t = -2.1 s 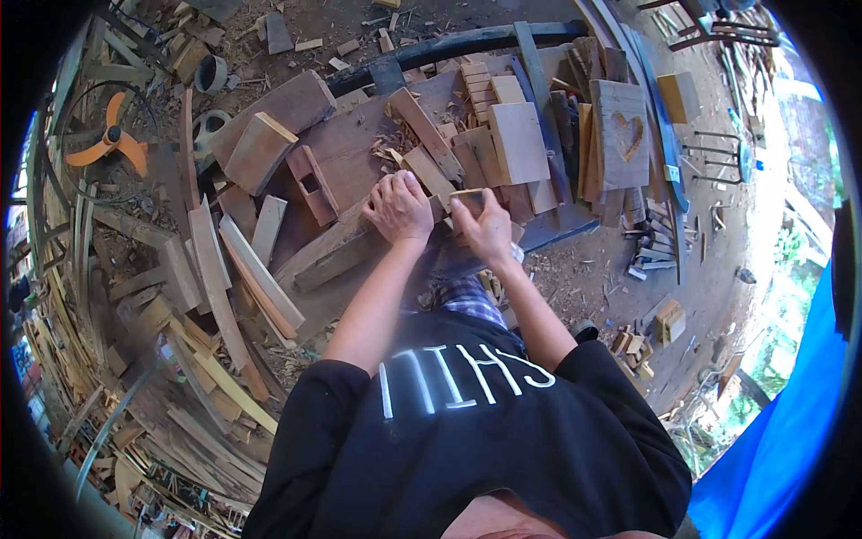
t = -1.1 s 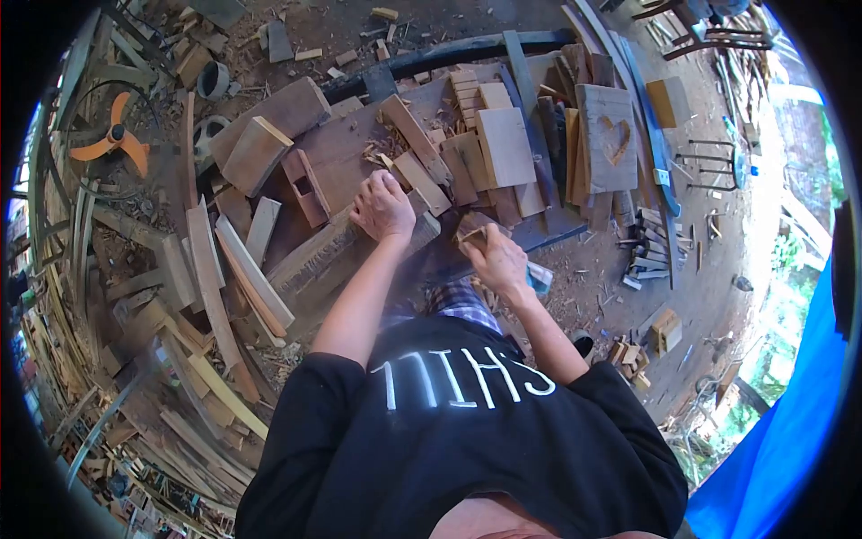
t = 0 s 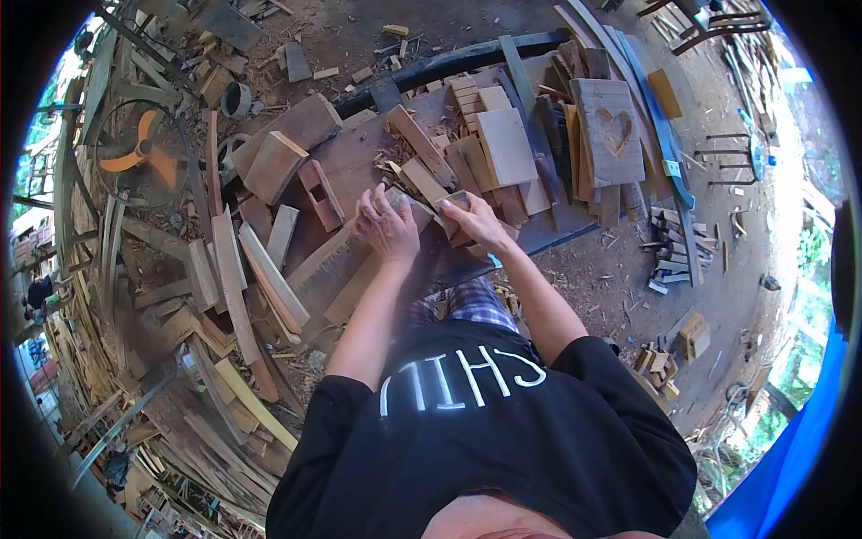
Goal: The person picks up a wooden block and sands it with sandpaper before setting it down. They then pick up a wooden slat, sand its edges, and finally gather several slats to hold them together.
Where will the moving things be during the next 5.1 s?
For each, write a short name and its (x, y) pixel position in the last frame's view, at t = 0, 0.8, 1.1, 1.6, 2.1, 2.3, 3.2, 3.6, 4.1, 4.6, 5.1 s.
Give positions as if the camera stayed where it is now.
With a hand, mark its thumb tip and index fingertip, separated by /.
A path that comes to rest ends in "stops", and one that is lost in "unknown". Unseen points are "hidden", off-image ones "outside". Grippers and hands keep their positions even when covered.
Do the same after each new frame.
sanding block with blue-backed sandpaper: (457, 217) (448, 210) (448, 209) (462, 229) (504, 219) (516, 219) (465, 227) (466, 244) (450, 292) (432, 284) (414, 249)
single flat wooden slat: (361, 283) (360, 267) (356, 267) (360, 270) (361, 270) (361, 271) (380, 231) (395, 230) (399, 252) (384, 284) (402, 295)
left hand: (405, 199)/(383, 185) (406, 202)/(392, 181) (405, 200)/(394, 180) (405, 200)/(396, 184) (445, 219)/(426, 206) (432, 213)/(419, 210) (290, 213)/(299, 213) (332, 211)/(321, 207) (400, 215)/(344, 194) (371, 278)/(363, 256) (422, 314)/(391, 275)
right hand: (444, 204)/(451, 205) (429, 198)/(442, 201) (428, 198)/(440, 199) (446, 226)/(465, 228) (493, 214)/(499, 212) (521, 185)/(498, 206) (467, 202)/(456, 213) (446, 251)/(466, 227) (434, 295)/(446, 280) (417, 276)/(431, 265) (397, 240)/(428, 229)

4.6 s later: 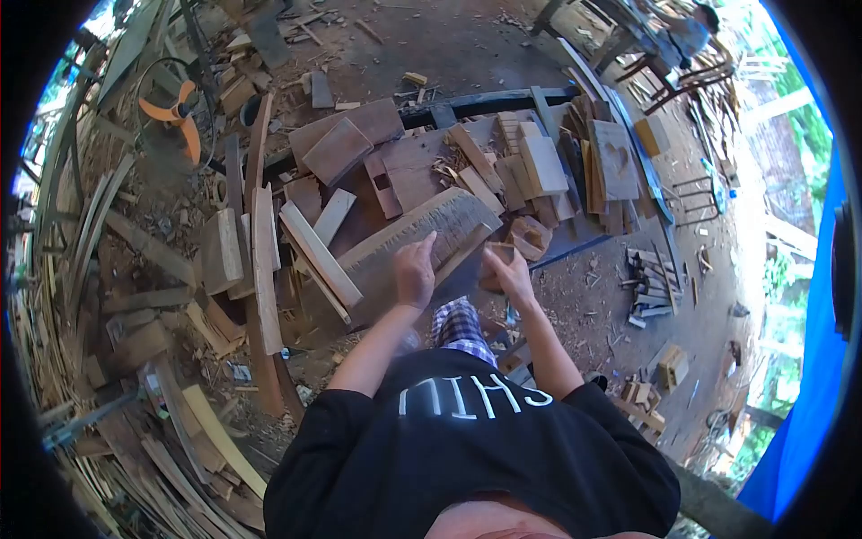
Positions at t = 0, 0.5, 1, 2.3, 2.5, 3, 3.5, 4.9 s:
sanding block with blue-backed sandpaper: (496, 264) (476, 236) (463, 222) (468, 166) (465, 190) (471, 163) (496, 160) (507, 188)
single flat wooden slat: (451, 263) (462, 278) (444, 247) (450, 230) (448, 231) (450, 227) (454, 230) (454, 241)
left hand: (438, 257)/(435, 234) (477, 299)/(457, 256) (445, 259)/(442, 227) (450, 251)/(451, 223) (451, 252)/(453, 223) (451, 249)/(455, 221) (445, 264)/(450, 235) (438, 275)/(447, 251)
right hand: (486, 253)/(492, 250) (466, 224)/(488, 221) (456, 223)/(474, 216) (465, 172)/(480, 168) (459, 196)/(472, 191) (467, 170)/(480, 168) (487, 170)/(504, 166) (497, 188)/(514, 182)

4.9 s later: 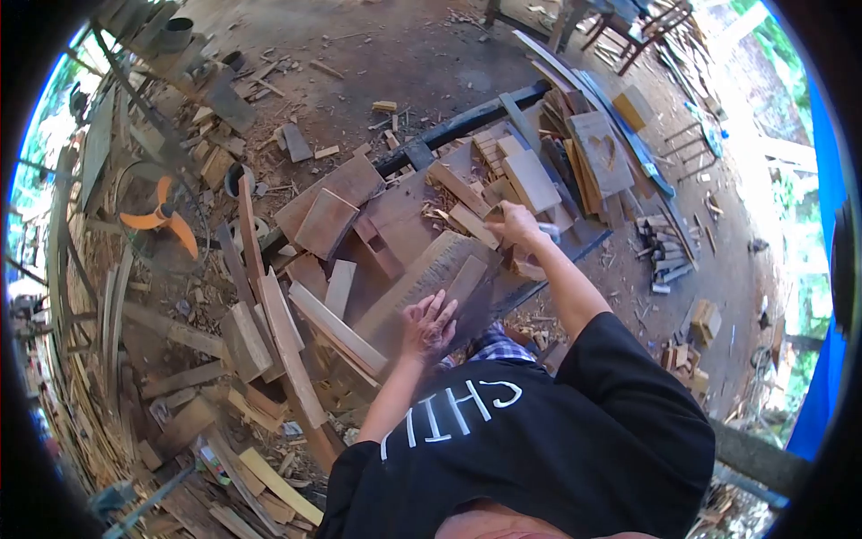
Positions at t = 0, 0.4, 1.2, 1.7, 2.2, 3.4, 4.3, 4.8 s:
single flat wooden slat: (459, 288) (456, 291) (447, 303) (445, 302) (444, 309) (450, 288) (384, 285) (359, 314)
left hand: (451, 324)/(454, 301) (448, 320)/(453, 300) (458, 317)/(451, 293) (457, 313)/(451, 291) (453, 313)/(448, 290) (436, 352)/(424, 346) (330, 319)/(314, 332) (344, 314)/(315, 325)
right hand: (489, 222)/(505, 210) (507, 182)/(510, 182) unknown

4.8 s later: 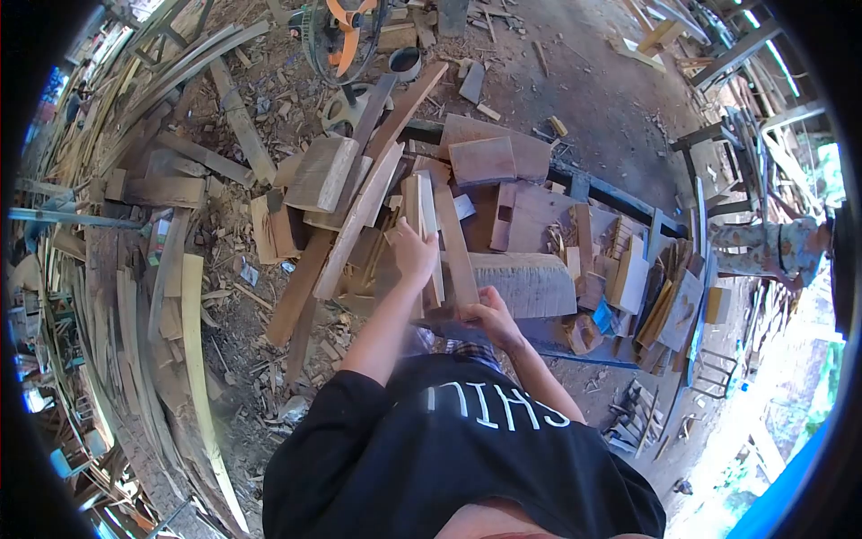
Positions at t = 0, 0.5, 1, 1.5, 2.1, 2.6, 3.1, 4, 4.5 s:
bundle of wooden slats: (424, 240) (415, 235) (399, 272) (432, 310) (440, 359) (441, 348) (442, 346) (465, 317) (496, 306)
left hand: (435, 236)/(401, 220) (435, 228)/(417, 223) (414, 224)/(419, 227) (438, 275)/(422, 250) (377, 269)/(341, 246) (378, 255)/(370, 244) (390, 243)/(380, 233) (504, 329)/(478, 278) (524, 317)/(505, 284)
right hand: (467, 307)/(472, 295) (460, 303)/(463, 282) (463, 320)/(460, 293) (467, 339)/(462, 305) (476, 368)/(463, 319) (471, 369)/(470, 314) (466, 371)/(450, 333) (451, 310)/(452, 281) (453, 302)/(451, 270)

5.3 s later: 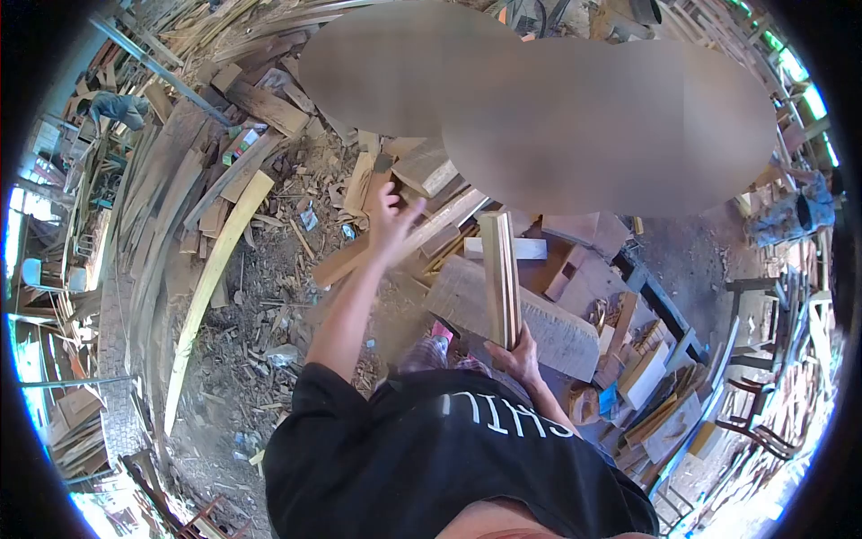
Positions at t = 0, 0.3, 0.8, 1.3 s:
bundle of wooden slats: (501, 279) (501, 278) (532, 301) (565, 345)
stack of short wooden boards: (369, 185) (369, 185) (369, 169) (402, 159)
left hand: (423, 200)/(388, 187) (397, 197)/(353, 168) (385, 189)/(354, 162) (387, 154)/(398, 155)
right hand: (488, 344)/(507, 329) (485, 339)/(506, 323) (496, 356)/(521, 346) (521, 390)/(539, 390)

